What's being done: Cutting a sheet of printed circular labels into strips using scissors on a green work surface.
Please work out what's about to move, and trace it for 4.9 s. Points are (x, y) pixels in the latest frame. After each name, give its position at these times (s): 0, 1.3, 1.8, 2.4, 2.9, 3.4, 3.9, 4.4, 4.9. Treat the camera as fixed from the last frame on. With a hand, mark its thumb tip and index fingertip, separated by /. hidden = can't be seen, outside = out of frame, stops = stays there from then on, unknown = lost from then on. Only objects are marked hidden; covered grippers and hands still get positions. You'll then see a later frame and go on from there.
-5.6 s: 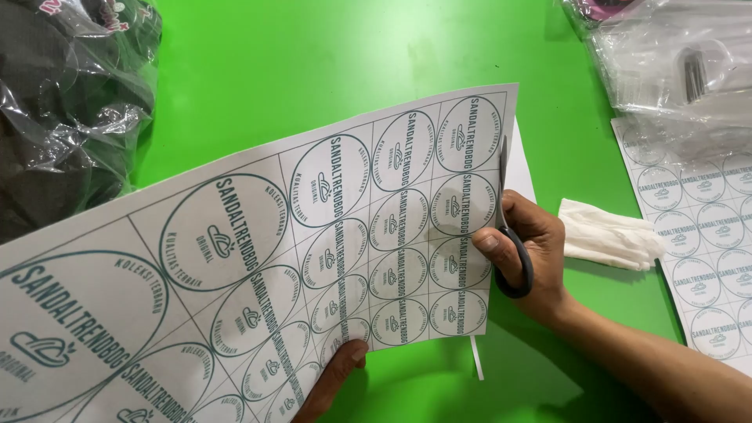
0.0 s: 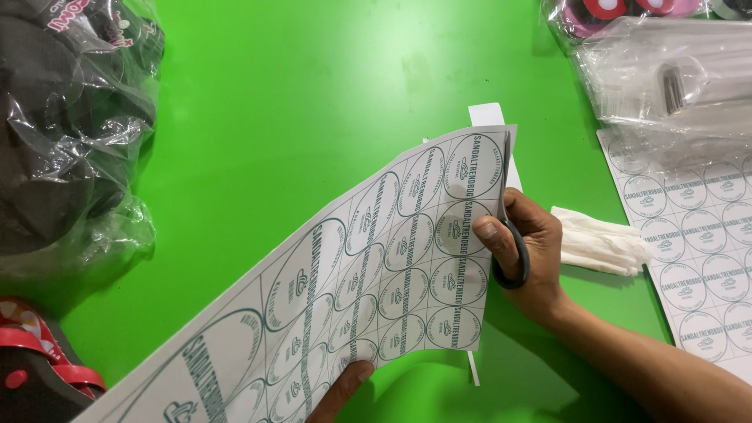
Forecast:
sheet of printed circular labels: hidden (382, 291) (356, 268) (324, 239) (270, 219) (330, 170) (320, 173) (146, 230) (165, 216)
black-handled scissors: (503, 214) (511, 211) (506, 212) (492, 227) (488, 203) (485, 217) (480, 247) (428, 282) (422, 300)
right hand: (473, 219)/(476, 220) (486, 219)/(479, 216) (475, 215)/(478, 217) (458, 227)/(459, 215) (465, 226)/(451, 212) (439, 235)/(447, 210) (440, 266)/(442, 233) (405, 318)/(400, 281) (400, 340)/(399, 300)

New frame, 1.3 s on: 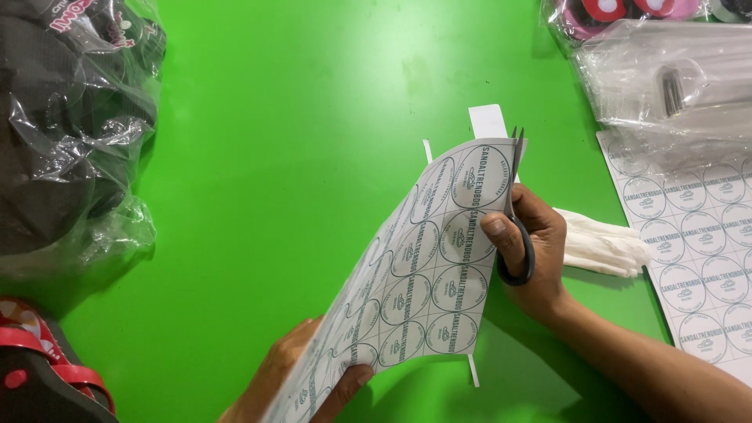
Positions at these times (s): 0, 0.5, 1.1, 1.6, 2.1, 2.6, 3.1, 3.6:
sheet of printed circular labels: (382, 288) (357, 265) (324, 236) (271, 216) (331, 167) (321, 170) (149, 224) (168, 211)
black-handled scissors: (510, 208) (506, 208) (492, 224) (487, 199) (484, 214) (480, 244) (428, 278) (422, 295)
right hand: (485, 216)/(479, 213) (475, 211)/(477, 213) (458, 224)/(459, 212) (465, 222)/(451, 209) (439, 231)/(447, 206) (440, 262)/(442, 231) (405, 313)/(400, 277) (400, 335)/(400, 296)

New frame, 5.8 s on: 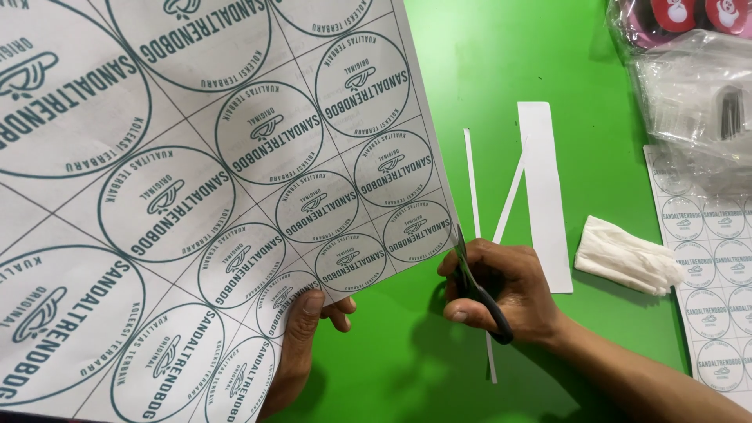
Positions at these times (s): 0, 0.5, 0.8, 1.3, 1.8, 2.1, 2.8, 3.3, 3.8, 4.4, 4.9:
sheet of printed circular labels: hidden hidden hidden (231, 172) (213, 191) (211, 203) (202, 196) (200, 189) (200, 185) (199, 182) (198, 175)
black-handled scissors: (469, 276) (467, 276) (470, 276) (467, 275) (454, 270) (452, 275) (449, 271) (449, 266) (447, 261) stops
right hand: (449, 314)/(446, 278) (446, 309)/(447, 281) (444, 307)/(453, 282) (440, 304)/(452, 286) (433, 301)/(436, 278) (431, 306)/(432, 281) (429, 302)/(432, 282) (427, 299)/(432, 279) (427, 291)/(442, 277) (424, 290)/(436, 276) (424, 289)/(431, 267)

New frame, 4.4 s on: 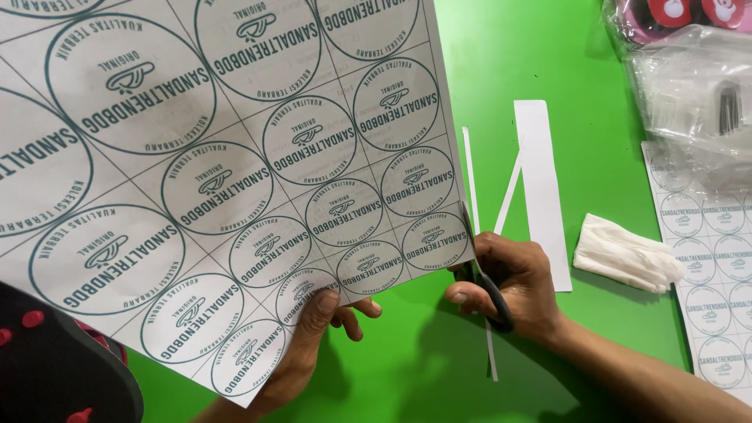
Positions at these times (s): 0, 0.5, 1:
sheet of printed circular labels: (256, 159) (256, 152) (291, 186)
black-handled scissors: (476, 264) (478, 262) (494, 264)
left hand: (331, 290)/(359, 277) (333, 289)/(362, 279) (351, 306)/(384, 311)
right hand: (450, 292)/(463, 281) (450, 292)/(459, 271) (470, 294)/(474, 273)

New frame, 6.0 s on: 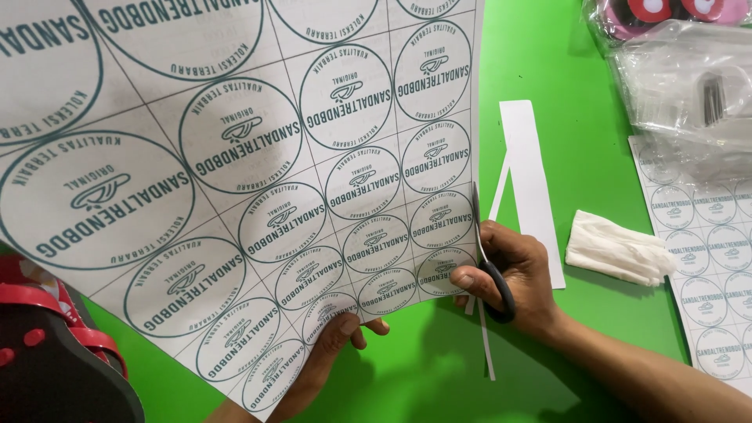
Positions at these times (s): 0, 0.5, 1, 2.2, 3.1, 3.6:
sheet of printed circular labels: hidden hidden hidden (343, 169) (356, 191) (349, 181)
black-handled scissors: (481, 247) (486, 251) (496, 255) (486, 249) (492, 245) (491, 242)
right hand: (455, 280)/(460, 266) (454, 279)/(462, 265) (463, 276)/(472, 265) (459, 262)/(467, 257) (464, 255)/(468, 246) (466, 254)/(467, 245)

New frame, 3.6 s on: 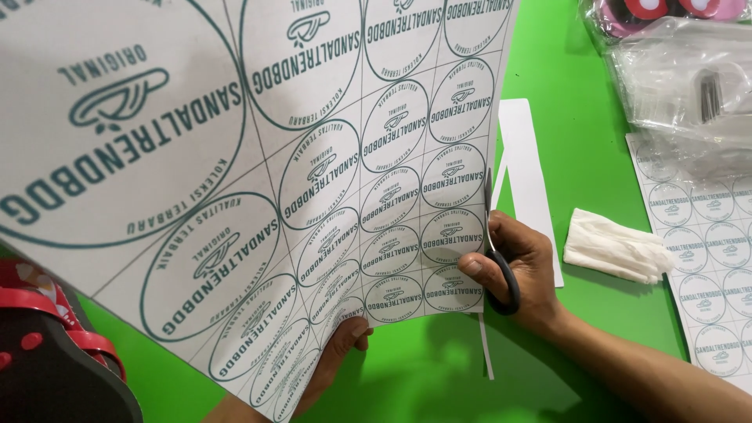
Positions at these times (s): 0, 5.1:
sheet of printed circular labels: (335, 182) (412, 200)
black-handled scissors: (489, 239) (516, 229)
left hand: (363, 383)/(361, 399) (369, 344)/(350, 336)
right hand: (465, 257)/(465, 243) (493, 236)/(487, 230)

